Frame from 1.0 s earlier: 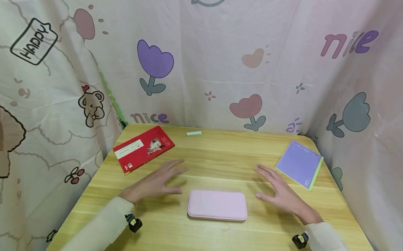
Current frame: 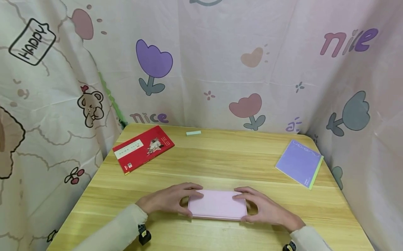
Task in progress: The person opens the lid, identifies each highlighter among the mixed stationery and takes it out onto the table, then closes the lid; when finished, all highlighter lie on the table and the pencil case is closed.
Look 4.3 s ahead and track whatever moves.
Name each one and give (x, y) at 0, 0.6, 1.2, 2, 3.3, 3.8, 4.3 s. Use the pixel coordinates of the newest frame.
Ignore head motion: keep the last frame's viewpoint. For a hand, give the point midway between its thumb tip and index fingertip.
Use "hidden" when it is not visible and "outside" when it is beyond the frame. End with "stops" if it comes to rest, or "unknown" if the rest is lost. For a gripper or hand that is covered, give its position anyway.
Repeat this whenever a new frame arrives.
pink pencil case: (217, 205) (219, 186) (219, 174) stops
left hand: (194, 209) (197, 189) (199, 178) (202, 179) (207, 178) (210, 178) (210, 175)
right hand: (233, 211) (235, 193) (232, 180) (228, 178) stops

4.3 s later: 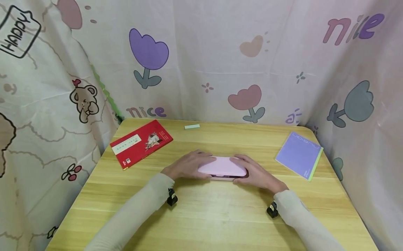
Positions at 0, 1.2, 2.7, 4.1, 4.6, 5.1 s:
pink pencil case: (221, 168) (219, 166) (218, 161) (218, 159) (219, 153) (218, 150)
purple and pink highlighter: hidden hidden hidden (203, 161) (192, 171) (192, 174)
left hand: (210, 170) (191, 160) (197, 163) (189, 164) (179, 173) (179, 177)

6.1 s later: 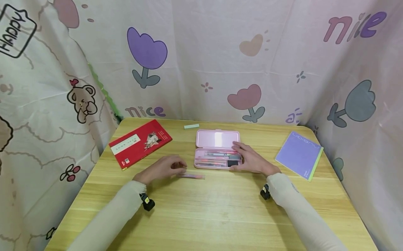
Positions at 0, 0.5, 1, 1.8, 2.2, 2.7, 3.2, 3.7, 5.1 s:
left hand: (182, 171) (195, 160) (188, 172) (180, 182) (180, 182) (181, 181) (193, 161) (200, 158) (200, 153)

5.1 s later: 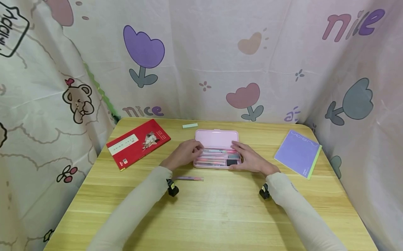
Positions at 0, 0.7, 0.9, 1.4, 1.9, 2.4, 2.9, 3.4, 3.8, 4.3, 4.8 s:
pale green highlighter: (213, 151) (190, 169) (189, 178) (188, 186) stops
left hand: (199, 152) (175, 172) (172, 180) (170, 189) (170, 190) (170, 190) (171, 190) (176, 172) (191, 159) (198, 156) (197, 156)

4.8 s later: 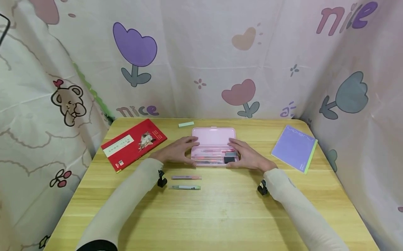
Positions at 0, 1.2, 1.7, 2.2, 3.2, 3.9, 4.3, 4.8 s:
peach and pink highlighter: hidden hidden hidden hidden (210, 159) (220, 158) (221, 173) (219, 175)
right hand: (224, 155) (223, 156) (221, 155) (214, 165) (213, 164) (228, 162) (230, 176) (228, 179)

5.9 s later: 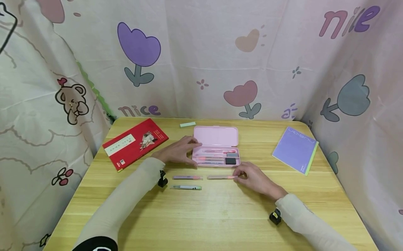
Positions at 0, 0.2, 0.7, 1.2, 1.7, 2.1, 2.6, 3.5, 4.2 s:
grayish purple highlighter: hidden hidden hidden (211, 163) (211, 163) (211, 163) (211, 163) (223, 163) (224, 185)
right hand: (231, 180) (231, 180) (231, 180) (228, 170) (220, 165) (216, 167) (216, 167) (230, 166) (232, 187)

